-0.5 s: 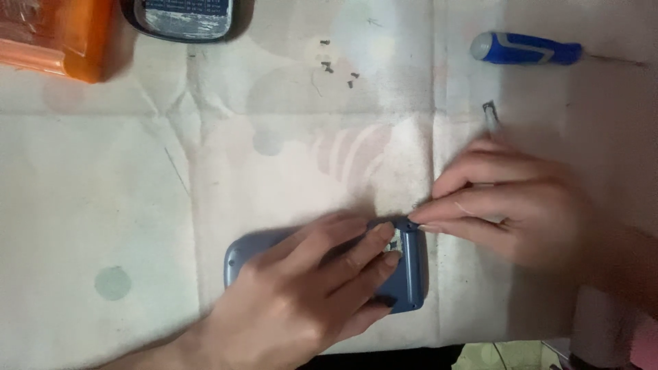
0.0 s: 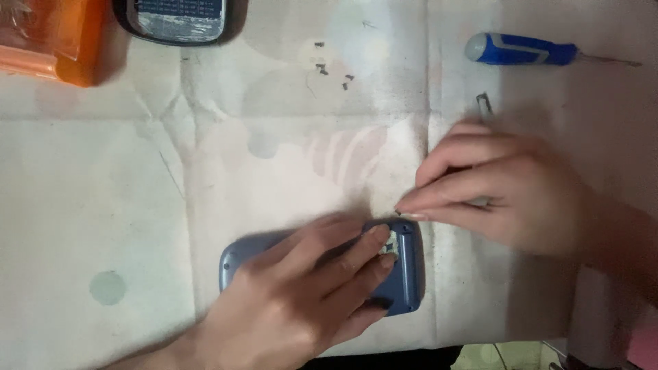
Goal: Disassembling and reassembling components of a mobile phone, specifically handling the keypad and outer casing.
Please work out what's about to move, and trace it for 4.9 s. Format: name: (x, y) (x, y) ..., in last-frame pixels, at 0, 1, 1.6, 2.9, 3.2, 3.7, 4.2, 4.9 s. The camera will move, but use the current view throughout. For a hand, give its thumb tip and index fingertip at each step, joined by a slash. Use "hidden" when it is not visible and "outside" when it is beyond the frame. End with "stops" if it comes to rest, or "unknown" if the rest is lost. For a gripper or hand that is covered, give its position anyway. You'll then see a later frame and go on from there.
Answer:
small black screw: (398, 213) (403, 225) (406, 227) (409, 226) (410, 228) hidden hidden (408, 228)
left hand: (387, 312)/(383, 257) (392, 298)/(384, 253) (390, 300)/(384, 253) (393, 300)/(387, 252) (391, 302)/(387, 252) stops
right hand: (410, 215)/(397, 204) (411, 233)/(402, 213) (412, 226)/(411, 216) (425, 237)/(417, 224) (421, 271)/(415, 222) (401, 275)/(410, 217) (401, 274)/(404, 218) (413, 269)/(414, 223)

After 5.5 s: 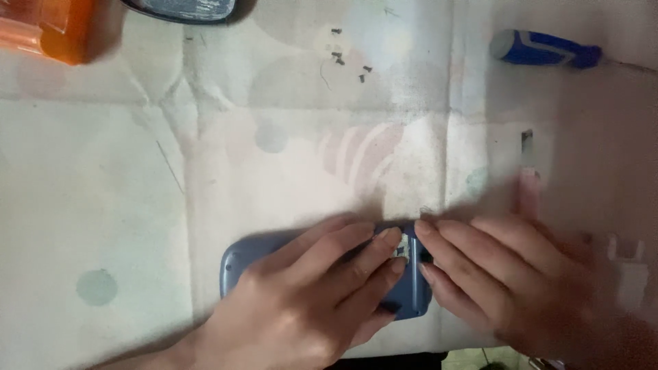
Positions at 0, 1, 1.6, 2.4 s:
right hand: (425, 275)/(425, 226) (433, 276)/(428, 235) (439, 275)/(434, 237) (435, 295)/(433, 245)

